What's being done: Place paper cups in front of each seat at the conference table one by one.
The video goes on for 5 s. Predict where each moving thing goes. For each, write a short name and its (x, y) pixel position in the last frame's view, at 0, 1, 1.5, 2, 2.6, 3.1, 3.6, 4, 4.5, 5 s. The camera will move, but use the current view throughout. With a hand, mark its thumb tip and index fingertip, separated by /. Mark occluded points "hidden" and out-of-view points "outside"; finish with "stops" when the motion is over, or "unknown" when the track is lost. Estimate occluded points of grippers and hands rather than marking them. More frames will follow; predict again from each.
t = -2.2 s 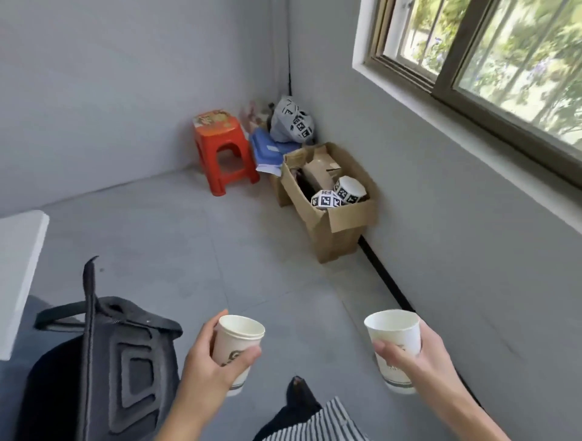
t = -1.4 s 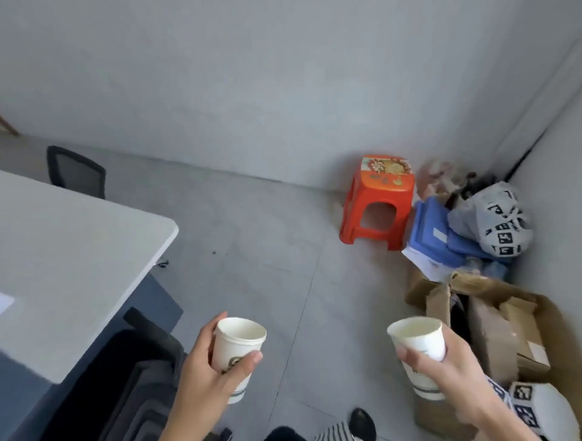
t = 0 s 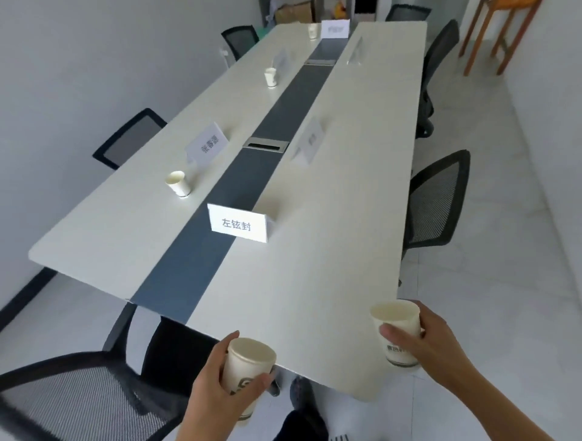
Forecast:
white paper cup: (398, 332) (299, 222) stops
white paper cup: hidden hidden hidden (415, 318) outside outside outside outside (534, 0) outside
white paper cup: (246, 375) (232, 245) (272, 227) (377, 334) (533, 321) (569, 207) (565, 117) (510, 85) (454, 57) (422, 52)
left hand: (271, 388)/(245, 334) (243, 243)/(232, 231) (285, 239)/(274, 214) (394, 370)/(397, 309) (565, 357)/(564, 307) outside/(575, 197) outside/(561, 109) (528, 84)/(503, 79) (464, 53)/(442, 52) (429, 47)/(406, 54)
right hand: (382, 331)/(387, 311) (290, 228)/(304, 213) (323, 225)/(327, 216) (396, 343)/(400, 341) outside/(573, 324) outside outside outside (519, 34)/(507, 46) (430, 28)/(421, 39)

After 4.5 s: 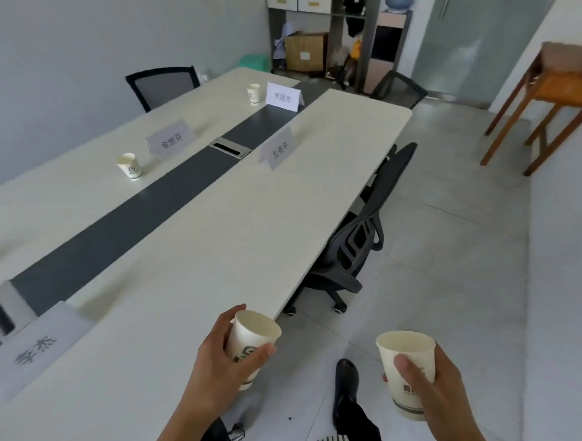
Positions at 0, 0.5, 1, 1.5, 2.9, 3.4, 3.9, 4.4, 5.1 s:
white paper cup: (408, 373) (287, 221) (140, 239) (92, 278) (81, 285) stops
white paper cup: (249, 346) (195, 302) (96, 289) (45, 344) (331, 264) (485, 195) outside (543, 101) (432, 75)
left hand: (270, 350)/(248, 306) (216, 291)/(178, 283) (113, 277)/(81, 279) (61, 325)/(35, 339) (328, 283)/(323, 253) (439, 214)/(440, 208) (482, 153)/(486, 154) (458, 125)/(457, 125) (394, 86)/(391, 87)
right hand: (399, 367)/(395, 343) (276, 215)/(276, 219) (131, 246)/(132, 229) (87, 288)/(85, 267) (350, 261)/(343, 263) (489, 192)/(481, 197) (577, 185)/outside (541, 98)/(535, 103) (425, 76)/(423, 75)

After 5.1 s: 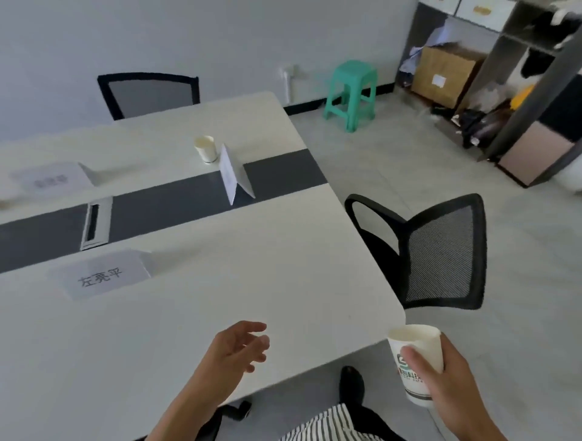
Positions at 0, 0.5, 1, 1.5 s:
white paper cup: (417, 363) (297, 233) (192, 220) (184, 229)
left hand: (265, 340)/(270, 331) (228, 330)/(227, 324) (169, 287)/(169, 283) (164, 289)/(165, 286)
right hand: (397, 352)/(405, 337) (286, 232)/(290, 231) (182, 228)/(192, 212) (178, 243)/(185, 220)

